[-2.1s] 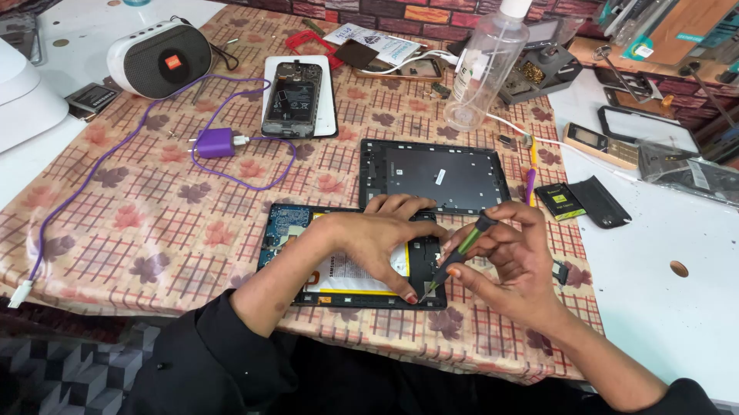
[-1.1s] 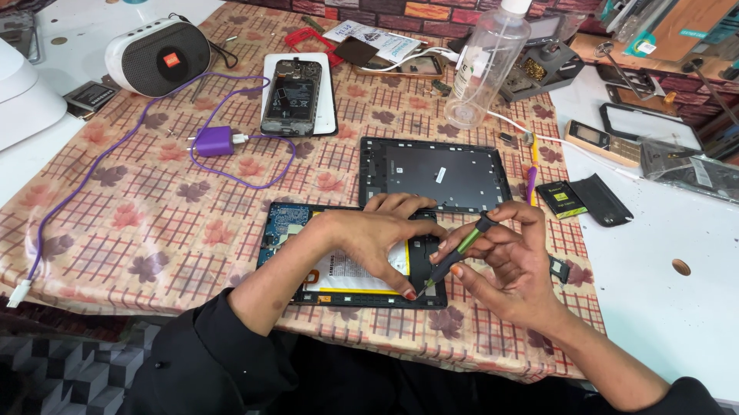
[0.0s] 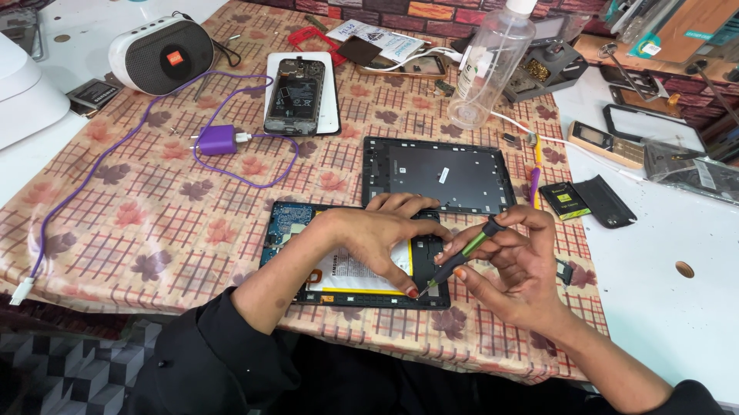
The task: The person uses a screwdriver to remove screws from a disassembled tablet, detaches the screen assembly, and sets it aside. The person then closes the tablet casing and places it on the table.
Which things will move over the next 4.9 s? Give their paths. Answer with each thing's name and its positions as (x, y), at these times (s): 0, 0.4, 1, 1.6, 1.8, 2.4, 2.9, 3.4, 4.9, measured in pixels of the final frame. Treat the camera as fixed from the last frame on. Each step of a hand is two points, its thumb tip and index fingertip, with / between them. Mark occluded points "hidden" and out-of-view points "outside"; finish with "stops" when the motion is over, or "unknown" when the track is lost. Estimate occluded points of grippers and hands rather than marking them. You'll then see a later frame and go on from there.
black and green screwdriver: (464, 254) (465, 252) (435, 271) (437, 257) (449, 273) (441, 260) (449, 267) (450, 272) (507, 191)
left hand: (403, 302)/(448, 237) (403, 302)/(450, 238) (403, 283)/(445, 232) (407, 283)/(445, 226) (401, 285)/(443, 231) (406, 287)/(447, 223) (403, 288)/(444, 231) (400, 291)/(447, 236) (402, 326)/(455, 259)
right hand: (462, 272)/(497, 225) (464, 273)/(498, 225) (429, 294)/(441, 246) (439, 277)/(452, 227) (429, 292)/(462, 242) (434, 285)/(459, 235) (431, 285)/(479, 224) (450, 284)/(471, 251) (507, 195)/(542, 149)

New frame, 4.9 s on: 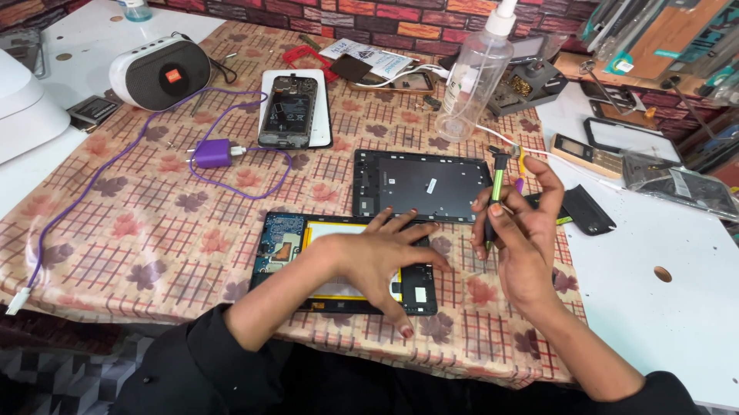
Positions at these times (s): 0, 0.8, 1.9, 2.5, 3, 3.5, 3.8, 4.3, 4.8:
black and green screwdriver: (494, 201) (437, 235) (432, 227) (433, 225) (446, 215) (427, 220) (412, 236) (474, 152) (446, 145)
opened tablet with white battery: (343, 264) (317, 274) (297, 279) (286, 264) (308, 263) (336, 274) (365, 275) (372, 275) (372, 275)
left hand: (394, 335)/(447, 268) (398, 349)/(406, 309) (306, 335)/(327, 320) (340, 299)/(349, 246) (327, 318)/(356, 294) (350, 336)/(382, 316) (386, 335)/(414, 316) (409, 241)/(412, 232) (389, 209)/(391, 205)
right hand: (493, 204)/(527, 160) (445, 247)/(431, 225) (449, 246)/(436, 220) (452, 249)/(439, 215) (464, 234)/(450, 208) (435, 233)/(420, 208) (417, 249)/(399, 226) (470, 171)/(503, 108) (437, 155)/(475, 116)

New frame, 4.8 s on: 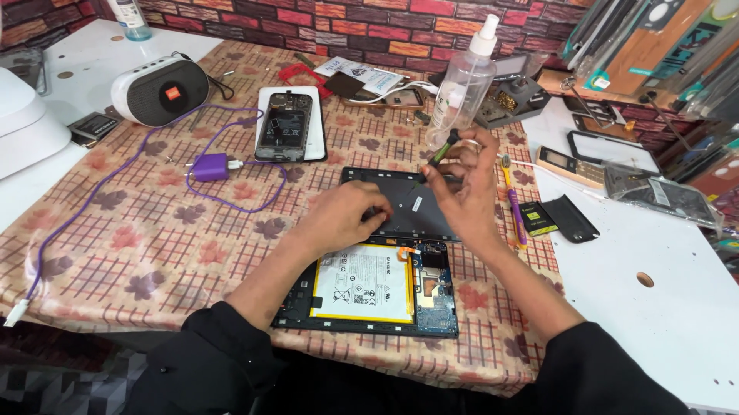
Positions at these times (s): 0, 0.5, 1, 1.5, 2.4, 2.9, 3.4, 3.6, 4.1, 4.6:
black and green screwdriver: (436, 158) (428, 168) (430, 167) (430, 167) (428, 171) (426, 172) (423, 174) (422, 175) (484, 181) (465, 199)
left hand: (382, 220)/(384, 216) (392, 243)/(404, 237) (396, 257)/(406, 249) (398, 256)/(404, 248) (386, 222)/(389, 209) (387, 222)/(388, 213) (385, 221)/(386, 213) (386, 224)/(389, 210) (406, 254)/(405, 241) (407, 272)/(413, 258)
right hand: (428, 167)/(464, 130) (419, 181)/(452, 145) (422, 177)/(456, 143) (422, 177)/(456, 143) (420, 180)/(459, 147) (417, 182)/(456, 148) (415, 185)/(453, 148) (414, 187)/(451, 148) (475, 191)/(523, 158) (458, 211)/(498, 171)

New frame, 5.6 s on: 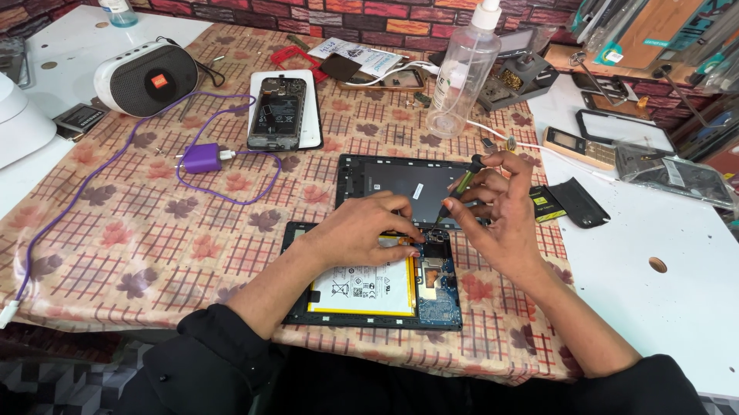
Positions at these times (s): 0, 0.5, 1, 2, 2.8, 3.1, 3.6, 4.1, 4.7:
black and green screwdriver: (458, 190) (455, 194) (448, 196) (480, 170) (458, 189) (458, 190) (455, 191) (450, 189) (464, 178)
left hand: (412, 260)/(417, 243) (412, 260)/(417, 242) (411, 259)/(416, 243) (406, 234)/(412, 229) (415, 229)/(411, 220) (416, 228)/(413, 220) (407, 207)/(411, 200) (415, 232)/(420, 226) (423, 231)/(420, 225)
right hand: (452, 202)/(487, 161) (445, 207)/(476, 169) (439, 210)/(468, 173) (469, 185)/(515, 139) (443, 205)/(485, 159) (443, 207)/(484, 161) (446, 207)/(475, 157) (444, 204)/(476, 158) (460, 190)/(493, 146)

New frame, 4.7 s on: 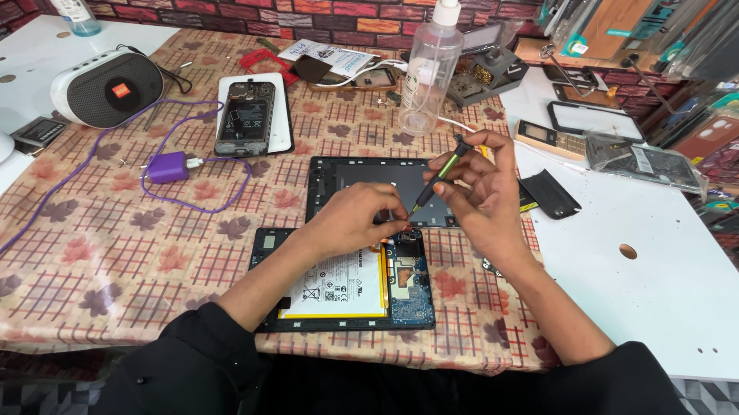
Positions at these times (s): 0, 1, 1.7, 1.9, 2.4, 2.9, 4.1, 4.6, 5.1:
black and green screwdriver: (440, 174) (520, 174) (495, 226) (496, 224) (485, 223) (452, 207) (423, 220) (421, 223) (418, 231)
small black board cover plate: (491, 266) (491, 266) (499, 269) (495, 263) (486, 245) (444, 225) (409, 238) (407, 242) (407, 244)
left hand: (403, 230)/(400, 223) (464, 218)/(480, 201) (391, 208)/(395, 194) (393, 212)/(397, 199) (392, 236)/(394, 226) (385, 240)/(386, 235) (387, 240)/(384, 231) (382, 237)/(389, 232) (392, 242)/(386, 228)
right hand: (437, 187)/(466, 141) (514, 185)/(518, 180) (492, 281)/(509, 258) (500, 277)/(503, 248) (493, 264)/(495, 245) (438, 233)/(441, 222) (416, 257)/(414, 219) (408, 258)/(414, 233) (407, 255)/(415, 238)

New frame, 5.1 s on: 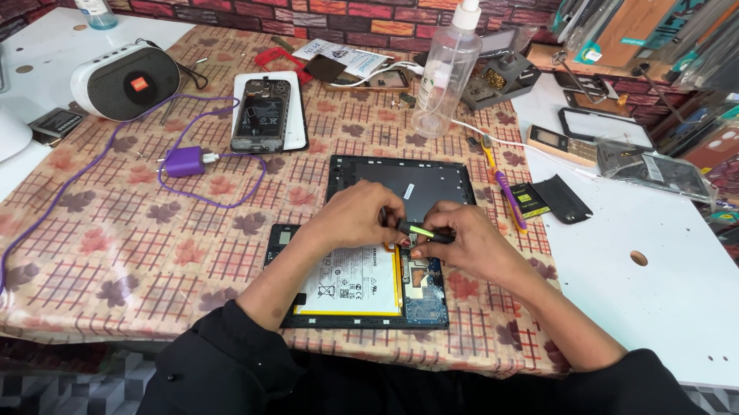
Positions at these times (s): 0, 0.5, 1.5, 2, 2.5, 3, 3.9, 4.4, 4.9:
black and green screwdriver: (426, 233) (441, 231) (532, 175) (527, 179) (480, 178) (462, 188) (460, 207) stops
left hand: (399, 243)/(393, 229) (409, 273)/(403, 242) (406, 270)/(407, 249) (407, 271)/(409, 245) (414, 266)/(418, 252) (402, 271)/(419, 250) (402, 276)/(413, 247) stops
right hand: (415, 257)/(423, 240) (435, 253)/(426, 240) (518, 190)/(543, 140) (516, 193)/(536, 142) (464, 193)/(502, 142) (448, 198)/(487, 151) (447, 225)/(480, 169) (449, 228)/(479, 174) (448, 229)/(476, 175)

